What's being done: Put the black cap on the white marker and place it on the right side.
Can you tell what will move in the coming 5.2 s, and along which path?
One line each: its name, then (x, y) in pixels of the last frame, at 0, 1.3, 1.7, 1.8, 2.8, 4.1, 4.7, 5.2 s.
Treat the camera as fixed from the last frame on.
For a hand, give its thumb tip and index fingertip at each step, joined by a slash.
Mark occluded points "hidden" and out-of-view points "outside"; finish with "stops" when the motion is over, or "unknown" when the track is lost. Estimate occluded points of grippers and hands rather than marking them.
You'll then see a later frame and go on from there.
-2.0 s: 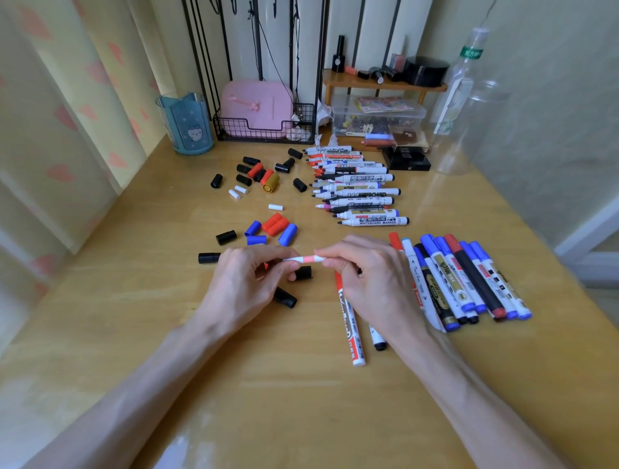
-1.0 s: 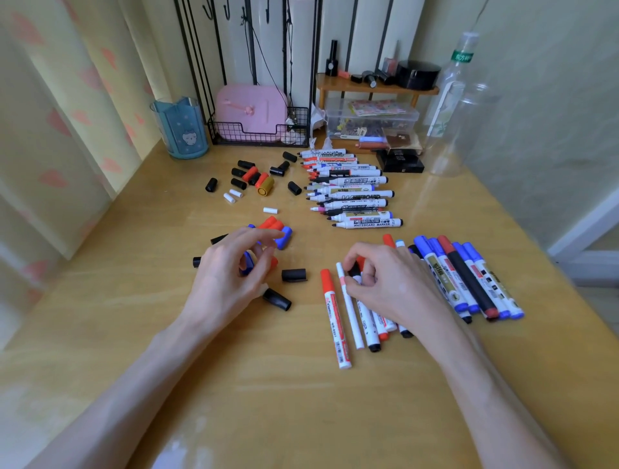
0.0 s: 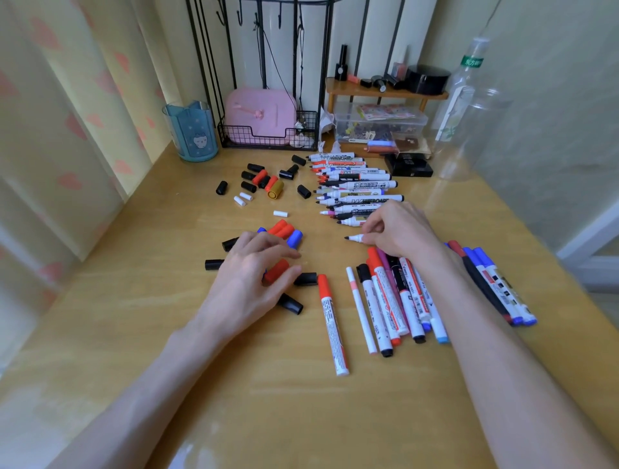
white whiteboard marker with black tip: (372, 238) (341, 256) (332, 260) (335, 260) (331, 256) (346, 251) (337, 252) (333, 250)
black marker cap: (306, 279) (305, 256) (299, 260) (300, 260) (283, 260) (292, 277) stops
black marker cap: (230, 244) (230, 244) (230, 244) (230, 244) (230, 244) hidden (240, 234) (285, 249)
left hand: (297, 267)/(295, 257) (304, 266)/(307, 253) (301, 263)/(303, 255) (303, 263)/(307, 255) (289, 269)/(284, 259) (277, 260)/(279, 245) (236, 239)/(237, 231) (281, 256)/(285, 245)
right hand: (362, 236)/(363, 233) (336, 258)/(325, 243) (329, 261)/(324, 251) (329, 260)/(324, 250) (342, 258)/(327, 245) (347, 254)/(344, 245) (339, 257)/(335, 245) (337, 253)/(330, 238)

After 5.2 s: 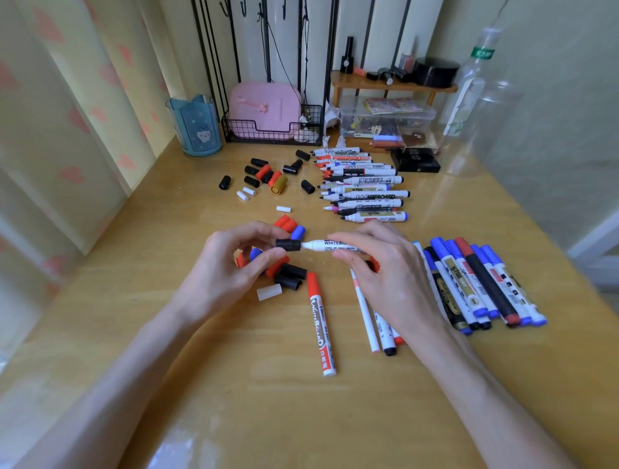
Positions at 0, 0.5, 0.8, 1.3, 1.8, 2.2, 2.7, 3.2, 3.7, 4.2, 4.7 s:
white whiteboard marker with black tip: (336, 246) (326, 256) (327, 256) (346, 238) (335, 247) (327, 246) (329, 245) (321, 258) (322, 257) (324, 260) (338, 241)
black marker cap: (287, 245) (292, 256) (295, 257) (238, 241) (242, 247) stops
black marker cap: (214, 258) (214, 258) (214, 258) (214, 258) (226, 245) (269, 242) (274, 245) (285, 258) (288, 256) (293, 262) (277, 253)
left hand: (283, 251)/(287, 240) (293, 258)/(298, 250) (291, 260)/(300, 254) (230, 242)/(240, 232) (232, 252)/(232, 244) (267, 248)/(269, 243) (281, 251)/(283, 248) (294, 263)/(300, 254) (292, 260)/(297, 249) (299, 263)/(305, 254) (281, 244)/(283, 261)
right hand: (340, 249)/(333, 234) (334, 256)/(325, 244) (337, 255)/(325, 244) (357, 243)/(348, 228) (344, 251)/(336, 236) (337, 250)/(331, 234) (337, 248)/(331, 232) (327, 259)/(319, 244) (330, 256)/(321, 243) (332, 260)/(321, 249) (358, 246)/(344, 234)

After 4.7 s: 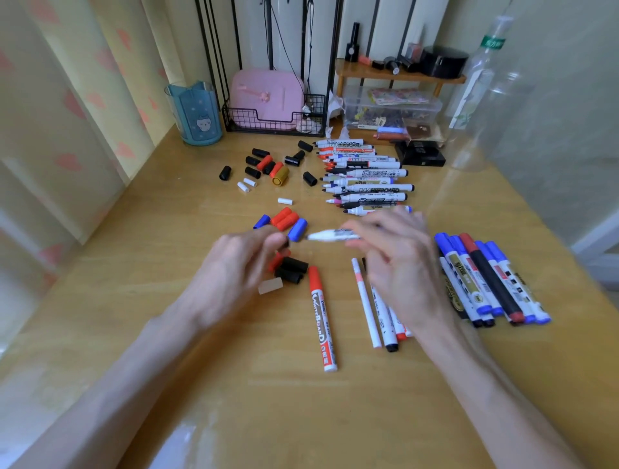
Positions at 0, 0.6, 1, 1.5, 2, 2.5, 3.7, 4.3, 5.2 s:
white whiteboard marker with black tip: (341, 235) (345, 235) (346, 234) (357, 221) (358, 217) (340, 238) (363, 225) (385, 217) (354, 230)
black marker cap: (279, 247) (263, 237) (283, 243) stops
black marker cap: (225, 173) (225, 173) (225, 173) (225, 173) (295, 207) (298, 239) (283, 242) (301, 253) (301, 253)
black marker cap: (309, 179) (309, 179) (309, 179) (309, 179) (309, 179) (309, 179) (309, 179) (307, 179) (302, 234)
left hand: (283, 238)/(285, 255) (272, 245)/(280, 228) (246, 206)/(258, 196) (231, 175)/(219, 171) (296, 218)/(295, 204) (301, 250)/(303, 236) (298, 235)/(304, 229) (313, 183)/(312, 177) (305, 242)/(309, 232)
right hand: (362, 240)/(348, 228) (356, 240)/(349, 226) (352, 240)/(349, 222) (365, 228)/(361, 208) (369, 224)/(361, 205) (350, 242)/(338, 227) (375, 232)/(367, 214) (390, 222)/(388, 204) (364, 236)/(355, 218)

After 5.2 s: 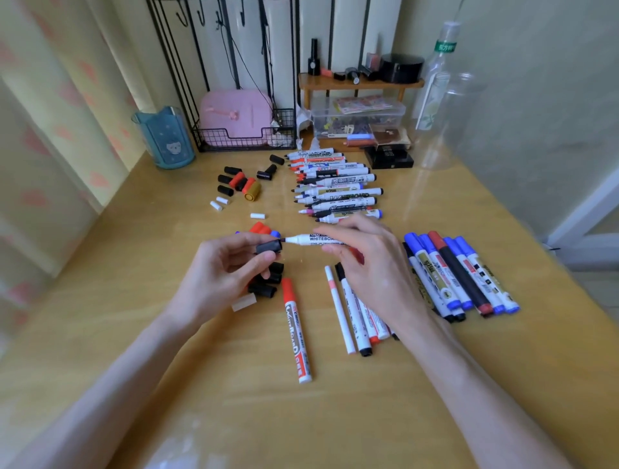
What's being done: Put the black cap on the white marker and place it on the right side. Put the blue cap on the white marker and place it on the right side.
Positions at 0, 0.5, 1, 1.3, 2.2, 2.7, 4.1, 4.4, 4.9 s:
white whiteboard marker with black tip: (320, 239) (305, 255) (319, 254) (395, 239) hidden hidden (418, 281) stops
black marker cap: (269, 248) (272, 257) (283, 253) (375, 220) hidden hidden (400, 243) stops
white marker with blue end: (349, 216) (349, 216) (349, 216) (349, 216) (349, 216) (351, 229) (313, 238) (309, 242) (300, 249)
blue marker cap: (232, 272) (232, 272) (232, 272) (232, 272) (232, 272) (232, 272) (243, 251) (253, 251) (258, 255)
left hand: (271, 255)/(276, 245) (274, 264)/(282, 250) (283, 260)/(288, 239) (307, 263)/(317, 238) (238, 242)/(252, 226) (221, 245)/(232, 227) (249, 252)/(257, 242) (256, 259)/(259, 244) (257, 258)/(265, 243)
right hand: (330, 244)/(320, 227) (319, 255)/(306, 240) (304, 258)/(312, 245) (380, 232)/(387, 221) (360, 235)/(361, 225) (348, 232)/(346, 217) (319, 247)/(313, 235) (314, 249)/(304, 236) (302, 256)/(295, 242)

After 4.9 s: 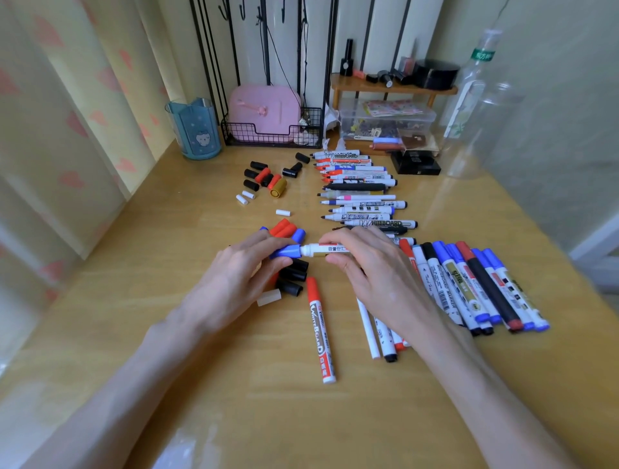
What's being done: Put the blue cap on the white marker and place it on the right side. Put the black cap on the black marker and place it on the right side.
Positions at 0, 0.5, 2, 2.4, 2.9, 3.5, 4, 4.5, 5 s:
white marker with blue end: (332, 250) (327, 255) (478, 267) hidden hidden hidden hidden hidden hidden
blue marker cap: (287, 251) (292, 257) (463, 245) hidden hidden hidden hidden hidden hidden
black marker: (379, 232) (379, 232) (379, 232) (379, 232) (372, 250) (345, 230) (360, 236) (341, 250) (335, 259)
red marker cap: (276, 270) (276, 270) (276, 270) (276, 270) (276, 270) (276, 270) (278, 264) (290, 257) (300, 261)
left hand: (286, 255)/(294, 240) (290, 257)/(294, 247) (364, 262)/(372, 240) (347, 256)/(359, 240) (271, 244)/(285, 231) (252, 244)/(261, 237) (281, 271)/(266, 271) (290, 269)/(288, 255) (299, 268)/(300, 254)
right hand: (332, 256)/(325, 242) (329, 257)/(322, 240) (469, 258)/(476, 256) (468, 255)/(471, 255) (370, 236)/(368, 241) (336, 228)/(334, 222) (356, 239)/(344, 226) (345, 252)/(326, 236) (334, 261)/(323, 243)

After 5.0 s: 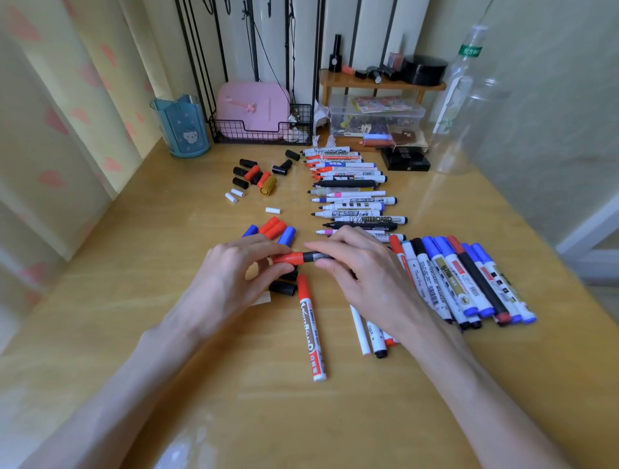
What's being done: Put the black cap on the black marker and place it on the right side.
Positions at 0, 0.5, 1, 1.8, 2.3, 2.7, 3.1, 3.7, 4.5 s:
black marker cap: (287, 276) (287, 276) (287, 276) (287, 276) (287, 276) (285, 271) (286, 256) (285, 257) (271, 252)
black marker cap: (283, 287) (283, 287) (279, 264) (283, 256) (257, 257) hidden hidden hidden hidden
black marker: (322, 256) (331, 250) (333, 248) (321, 252) (332, 251) (332, 252) (333, 248) (316, 256) (348, 229)
red marker cap: (288, 259) (259, 265) (256, 274) stops
white marker with red cap and red label: (311, 328) (311, 328) (311, 328) (311, 328) (311, 328) (311, 328) (320, 327) (298, 330) (298, 330)
left hand: (288, 266)/(290, 252) (262, 267)/(260, 256) (277, 271)/(278, 261) (291, 258)/(288, 250) (260, 260)/(262, 252) (286, 278)/(285, 263) (285, 260)/(284, 251) (288, 259)/(290, 252) (270, 258)/(278, 244)
right hand: (323, 258)/(312, 241) (336, 254)/(327, 239) (339, 251)/(329, 238) (329, 254)/(318, 238) (338, 254)/(327, 238) (336, 256)/(327, 240) (341, 251)/(330, 236) (326, 256)/(316, 246) (374, 239)/(354, 216)

